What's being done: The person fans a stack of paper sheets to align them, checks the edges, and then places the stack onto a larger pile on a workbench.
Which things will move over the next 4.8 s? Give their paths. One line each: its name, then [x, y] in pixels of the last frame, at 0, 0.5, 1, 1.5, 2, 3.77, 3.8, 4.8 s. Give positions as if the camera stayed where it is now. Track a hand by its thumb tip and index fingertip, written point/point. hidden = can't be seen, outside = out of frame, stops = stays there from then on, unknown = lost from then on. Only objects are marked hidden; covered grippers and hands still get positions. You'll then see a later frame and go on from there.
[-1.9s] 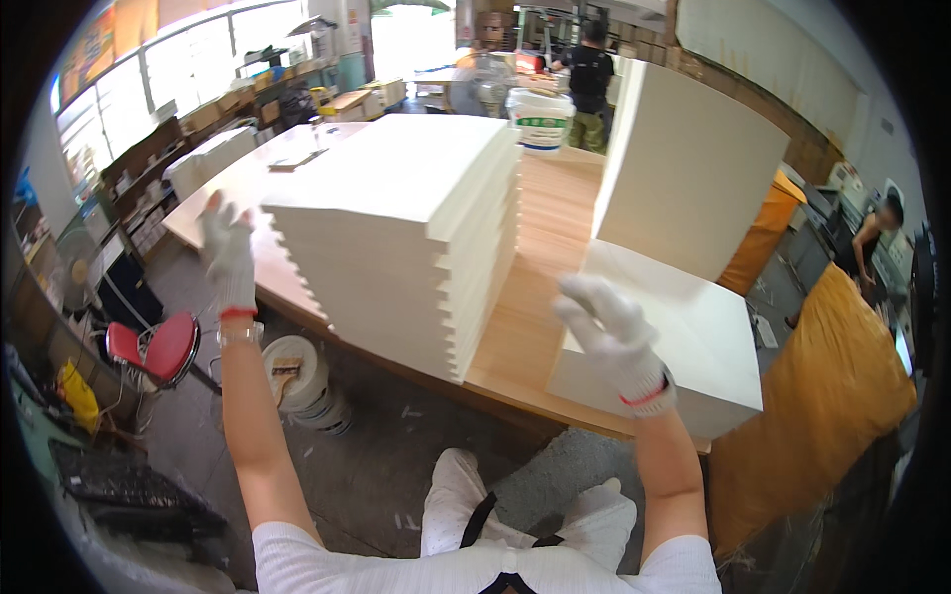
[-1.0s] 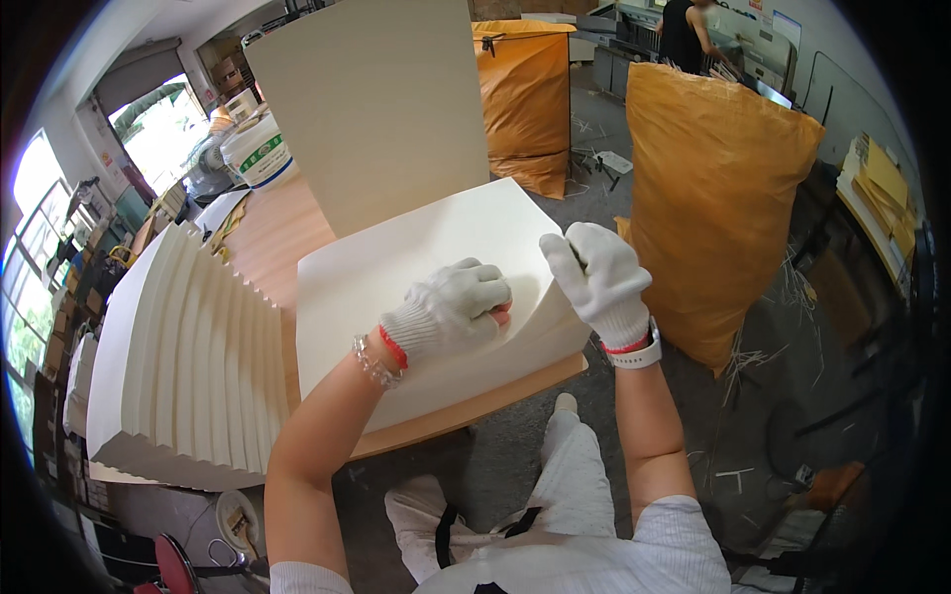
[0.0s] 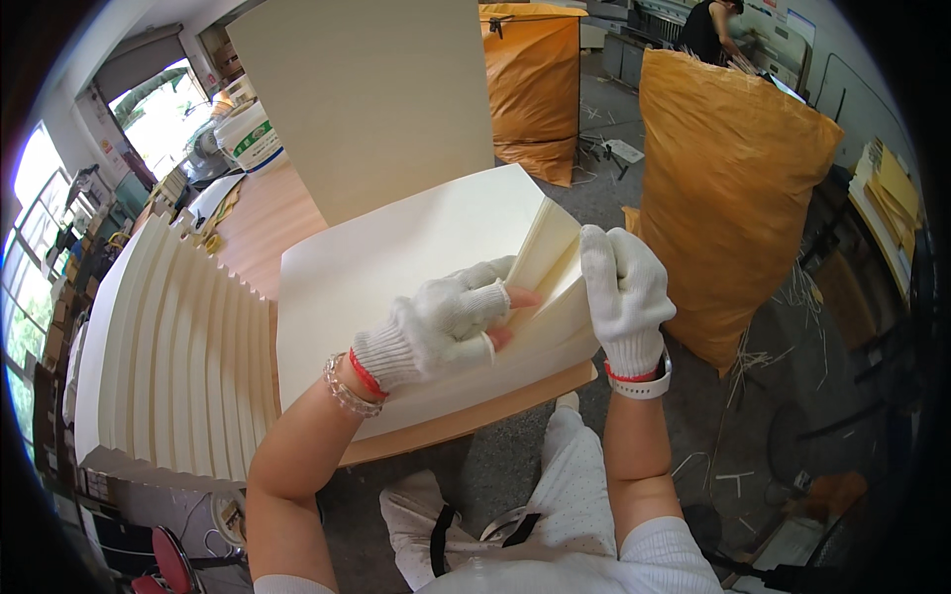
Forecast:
left hand: [486, 340]/[527, 295] [511, 357]/[527, 305] [501, 341]/[529, 305] [507, 339]/[532, 297] [494, 330]/[525, 299] [497, 339]/[529, 307] [501, 340]/[526, 309] [508, 345]/[529, 306]
right hand: [584, 251]/[587, 231] [588, 252]/[589, 227] [589, 244]/[591, 245] [590, 250]/[588, 244] [588, 251]/[591, 240] [595, 246]/[594, 242] [596, 245]/[595, 243] [595, 240]/[604, 266]

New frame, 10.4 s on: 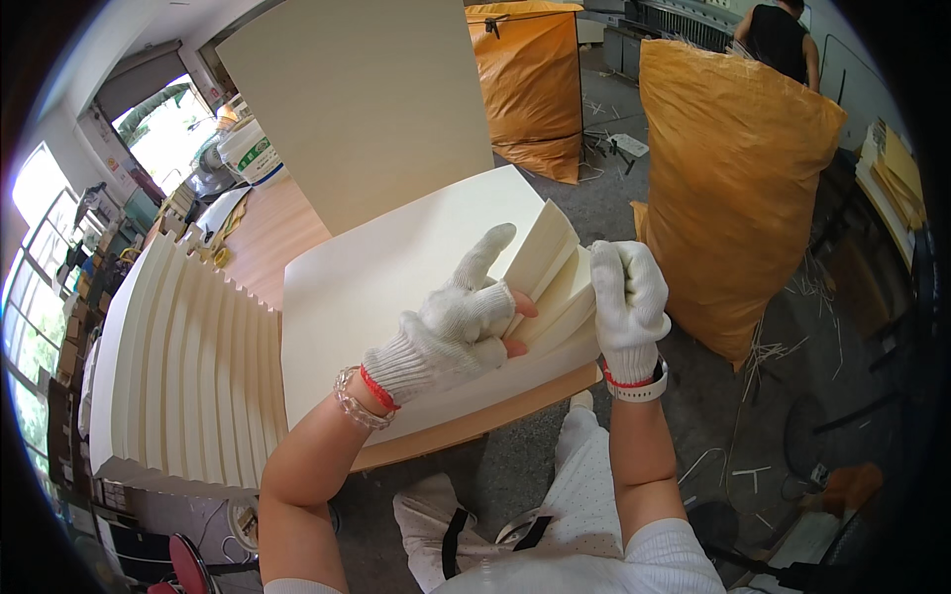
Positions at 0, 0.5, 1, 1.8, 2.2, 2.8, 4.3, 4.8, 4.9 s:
batch of cream paper sheets: [432, 269] [434, 267] [442, 265] [334, 325] [314, 338] [126, 314] hidden hidden [34, 272]
left hand: [513, 352]/[526, 317] [508, 344]/[521, 314] [508, 345]/[514, 320] [523, 336]/[540, 292] [476, 280]/[480, 231] [131, 299]/[105, 280] unknown
right hand: [594, 248]/[599, 265] [595, 248]/[600, 266] [592, 249]/[598, 263] [545, 329]/[538, 304] [533, 322]/[533, 302] [328, 431]/[318, 404] [238, 402]/[223, 296] [240, 277]/[205, 288] [169, 293]/[145, 285]

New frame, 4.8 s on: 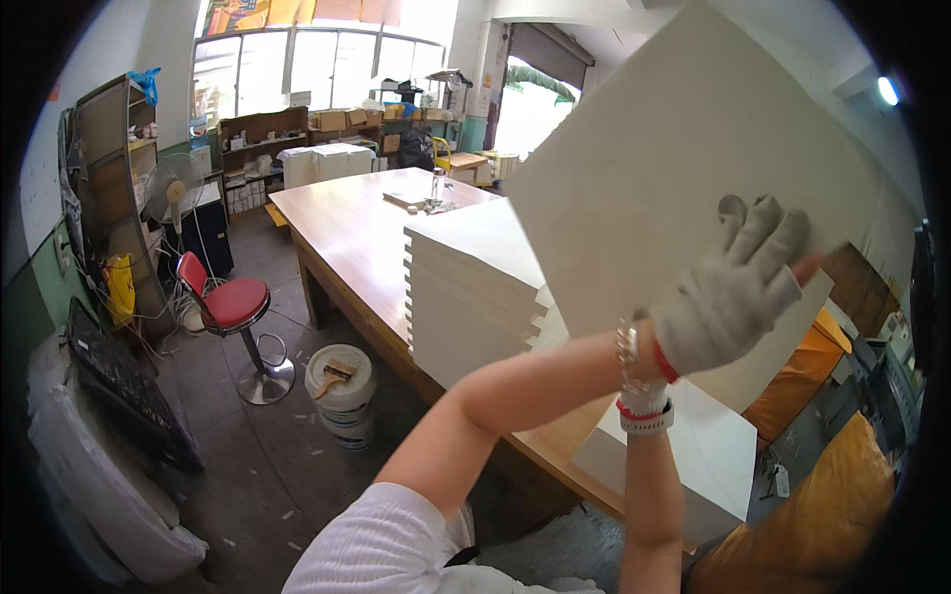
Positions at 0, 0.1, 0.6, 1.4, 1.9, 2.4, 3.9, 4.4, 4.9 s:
batch of cream paper sheets: [676, 186] [641, 177] [520, 235] [522, 237] [520, 237] [522, 236] [559, 231] stops
left hand: [770, 301]/[797, 261] [718, 300]/[746, 263] [428, 228]/[425, 221] [419, 237]/[424, 227] [416, 237]/[424, 228] [416, 238]/[422, 229] [606, 501]/[637, 489] [696, 488]/[702, 481] [695, 487]/[702, 485]
right hand: [670, 340]/[646, 316] [664, 308]/[646, 278] [572, 245]/[579, 252] [535, 296]/[569, 277] [534, 298]/[568, 277] [533, 298]/[570, 274] [740, 516]/[744, 514] [740, 490]/[747, 497] [748, 484]/[759, 469]

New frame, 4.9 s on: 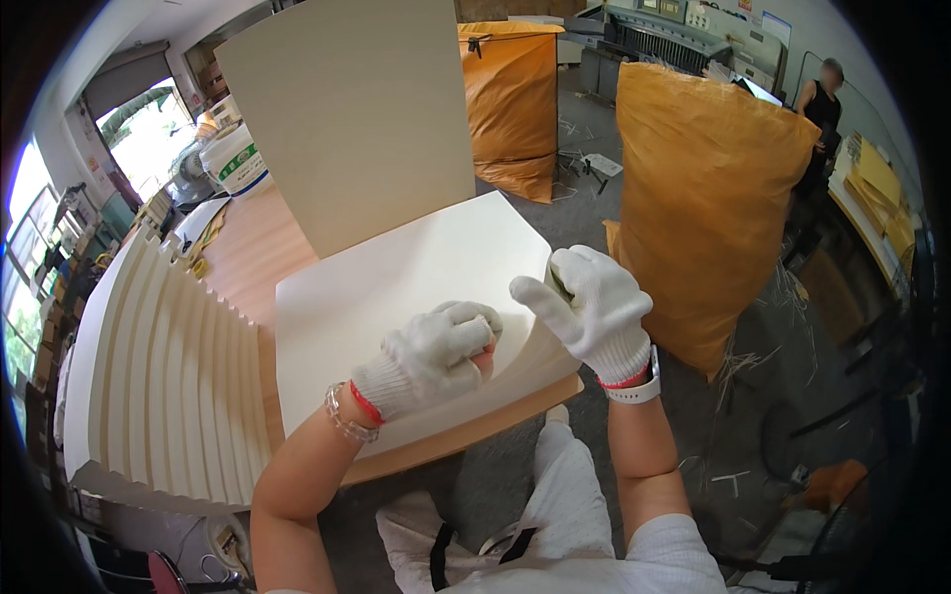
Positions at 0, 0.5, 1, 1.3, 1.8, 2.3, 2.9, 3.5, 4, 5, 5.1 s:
left hand: [476, 359]/[480, 352] [485, 376]/[479, 340] [489, 378]/[500, 330] [493, 368]/[504, 324] [488, 363]/[503, 318] [493, 364]/[506, 323] [492, 362]/[503, 326] [493, 367]/[503, 328] [488, 364]/[504, 332] [488, 377]/[508, 334] [488, 375]/[508, 332]
right hand: [546, 286]/[538, 256] [563, 283]/[561, 249] [567, 278]/[564, 246] [567, 272]/[564, 259] [566, 279]/[565, 251] [564, 278]/[567, 256] [567, 278]/[568, 251] [566, 276]/[566, 258] [565, 277]/[568, 258] [569, 274]/[571, 269] [568, 275]/[571, 269]

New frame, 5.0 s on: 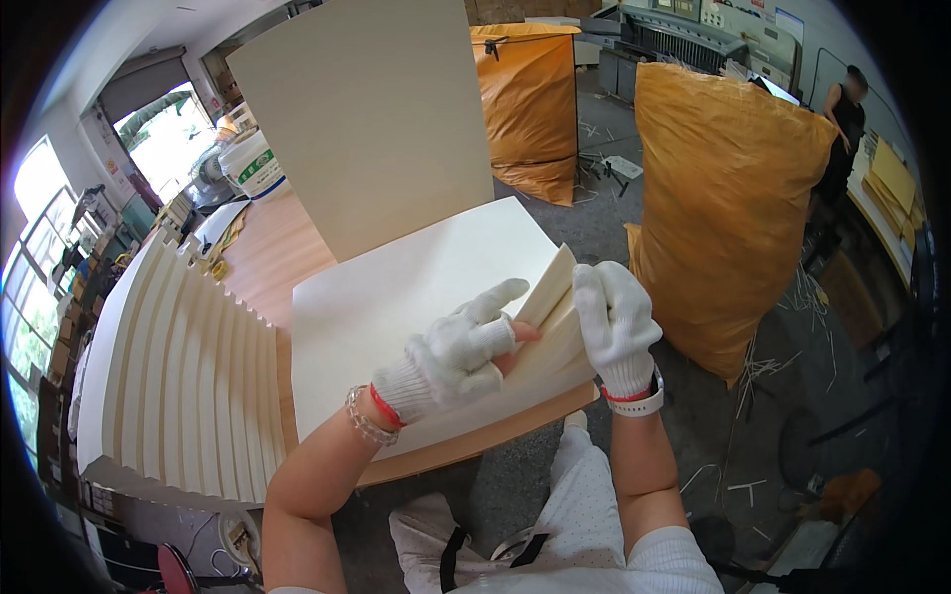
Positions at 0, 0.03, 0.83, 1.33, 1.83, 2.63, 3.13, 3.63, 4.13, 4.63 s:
left hand: [501, 384]/[523, 342] [502, 382]/[522, 339] [501, 372]/[527, 327] [505, 368]/[520, 336] [508, 380]/[524, 337] [497, 361]/[522, 347] [503, 374]/[517, 347] [501, 368]/[523, 340] [506, 370]/[517, 341] [504, 375]/[516, 346]
right hand: [583, 281]/[585, 276] [583, 282]/[585, 276] [584, 287]/[582, 273] [580, 294]/[581, 269] [582, 288]/[582, 274] [586, 282]/[589, 292] stops

